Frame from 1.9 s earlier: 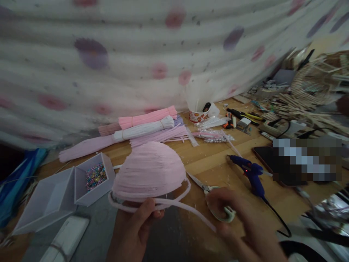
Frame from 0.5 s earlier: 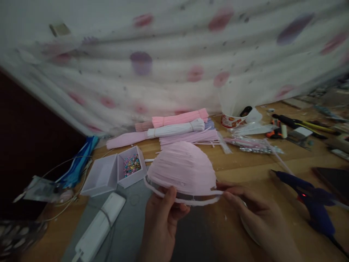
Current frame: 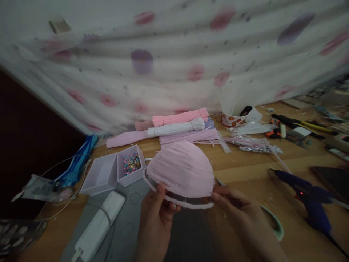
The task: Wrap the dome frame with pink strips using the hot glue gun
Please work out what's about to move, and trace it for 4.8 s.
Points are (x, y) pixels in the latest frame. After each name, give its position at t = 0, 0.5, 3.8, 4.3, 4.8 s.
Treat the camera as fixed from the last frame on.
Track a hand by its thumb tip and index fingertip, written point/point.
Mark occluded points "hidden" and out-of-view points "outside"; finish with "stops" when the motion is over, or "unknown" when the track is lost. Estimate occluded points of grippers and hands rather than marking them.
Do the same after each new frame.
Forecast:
pink-wrapped dome frame: (181, 173) (179, 176) (176, 167) (174, 167) (173, 166)
pink strip: (180, 194) (177, 198) (173, 185) (171, 184) (170, 184)
left hand: (168, 185)/(166, 186) (165, 180)/(164, 183) (181, 213)/(178, 206) (178, 206)/(180, 211) (166, 205)/(168, 233)
right hand: (210, 194)/(208, 196) (205, 197)/(204, 198) (201, 192)/(200, 196) (197, 189)/(196, 194) (197, 188)/(197, 194)

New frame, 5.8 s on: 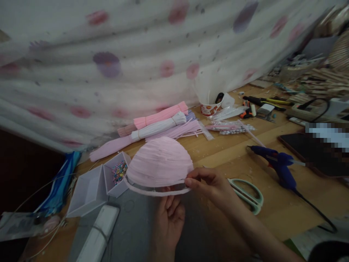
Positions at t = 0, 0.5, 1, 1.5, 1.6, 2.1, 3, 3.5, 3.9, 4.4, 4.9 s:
pink-wrapped dome frame: (160, 165) (158, 167) (152, 172) (149, 173) (150, 173) (150, 174) (148, 171) (148, 167) stops
blue hot glue gun: (278, 162) (278, 162) (278, 162) (278, 162) (278, 162) (278, 162) (278, 162) (278, 162) (270, 172) (193, 196) (190, 194)
pink strip: (159, 183) (156, 185) (149, 192) (147, 197) (148, 196) (146, 199) (146, 193) (147, 189) (146, 187) (147, 189) (147, 190)
left hand: (173, 192)/(167, 198) (122, 217)/(127, 231) (167, 199)/(165, 195) (143, 190)/(152, 195) (144, 191)/(152, 197) (161, 192)/(159, 195) (152, 189)/(148, 191) (152, 187)/(145, 186) (152, 182)/(145, 180) (155, 182)/(151, 179) (155, 182)/(151, 181)
right hand: (183, 181)/(185, 185) (181, 182)/(184, 188) (172, 191)/(170, 197) (168, 197)/(163, 199) (168, 196)/(164, 199) (167, 191)/(167, 193) (204, 184)/(204, 179) (261, 166)/(277, 174) (261, 172)/(257, 171) (186, 205)/(198, 201) (187, 204)/(198, 200)

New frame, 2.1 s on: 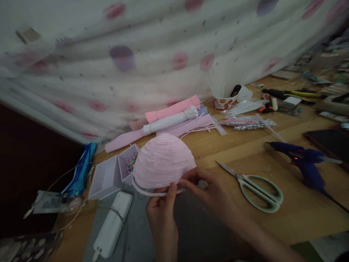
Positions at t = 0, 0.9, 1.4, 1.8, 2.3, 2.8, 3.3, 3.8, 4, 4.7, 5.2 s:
pink-wrapped dome frame: (164, 164) (162, 161) (162, 158) stops
blue hot glue gun: (303, 159) (303, 159) (305, 158) (298, 166) (218, 182) (216, 181) (216, 182) (217, 180) (236, 173) (285, 156) (285, 156)
pink strip: (161, 186) (161, 181) (161, 178) stops
left hand: (175, 181)/(173, 184) (166, 178)/(162, 180) (167, 175)/(159, 174) (167, 171)/(160, 169) (170, 171)/(165, 169) (169, 171)/(165, 171) (170, 171)/(165, 168) (170, 171)/(162, 167) (170, 172)/(161, 167) (170, 173)/(163, 170) (171, 172)/(164, 169)
right hand: (180, 180)/(180, 183) (220, 176)/(220, 171) (282, 163)/(301, 173) (284, 168)/(277, 168) (203, 193)/(213, 191) (205, 192)/(214, 190) (205, 193)/(217, 193) (204, 187)/(210, 185) unknown

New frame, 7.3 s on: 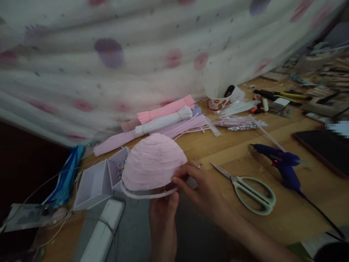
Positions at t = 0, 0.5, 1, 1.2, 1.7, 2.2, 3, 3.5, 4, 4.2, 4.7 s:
left hand: (176, 188)/(170, 176) (147, 183)/(150, 183) (162, 189)/(159, 184) (172, 191)/(172, 185) (171, 192)/(170, 187) (157, 189)/(150, 182) (147, 189)/(147, 193) (152, 187)/(155, 189) (148, 185)/(152, 177) (151, 189)/(152, 185) (159, 189)/(154, 192)
right hand: (174, 178)/(175, 183) (175, 179)/(177, 184) (174, 180)/(175, 184) (174, 181)/(175, 185) (175, 181)/(178, 176) (174, 180)/(179, 176) (175, 180)/(179, 177) (175, 180)/(179, 178) (175, 179)/(180, 176) (176, 180)/(180, 177) (184, 181)/(185, 181)

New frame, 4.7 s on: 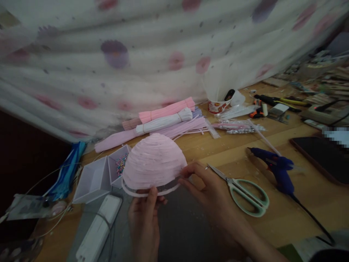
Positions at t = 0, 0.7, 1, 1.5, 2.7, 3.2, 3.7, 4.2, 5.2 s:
pink-wrapped dome frame: (154, 164) (153, 163) (152, 163) (151, 163) (152, 162) (154, 163) (153, 163) (154, 161) (161, 159)
left hand: (155, 185)/(150, 189) (166, 187)/(165, 185) (149, 187)/(157, 188) (147, 184)/(149, 185) (160, 188)/(158, 185) unknown
right hand: (180, 179)/(181, 179) (172, 181)/(170, 180) (173, 178)/(172, 181) (170, 181)/(169, 180) unknown

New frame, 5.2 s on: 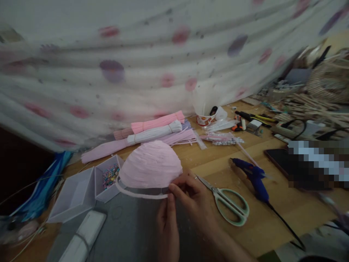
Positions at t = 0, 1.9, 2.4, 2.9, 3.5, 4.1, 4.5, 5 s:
pink-wrapped dome frame: (150, 169) (159, 197) (159, 200) (161, 199) (166, 205) stops
right hand: (170, 185)/(170, 191) (184, 217)/(184, 222) (183, 221)/(183, 228) (188, 219)/(187, 225) (195, 227)/(190, 231) (190, 229)/(190, 240) (189, 226)/(192, 237) (190, 227)/(194, 238)

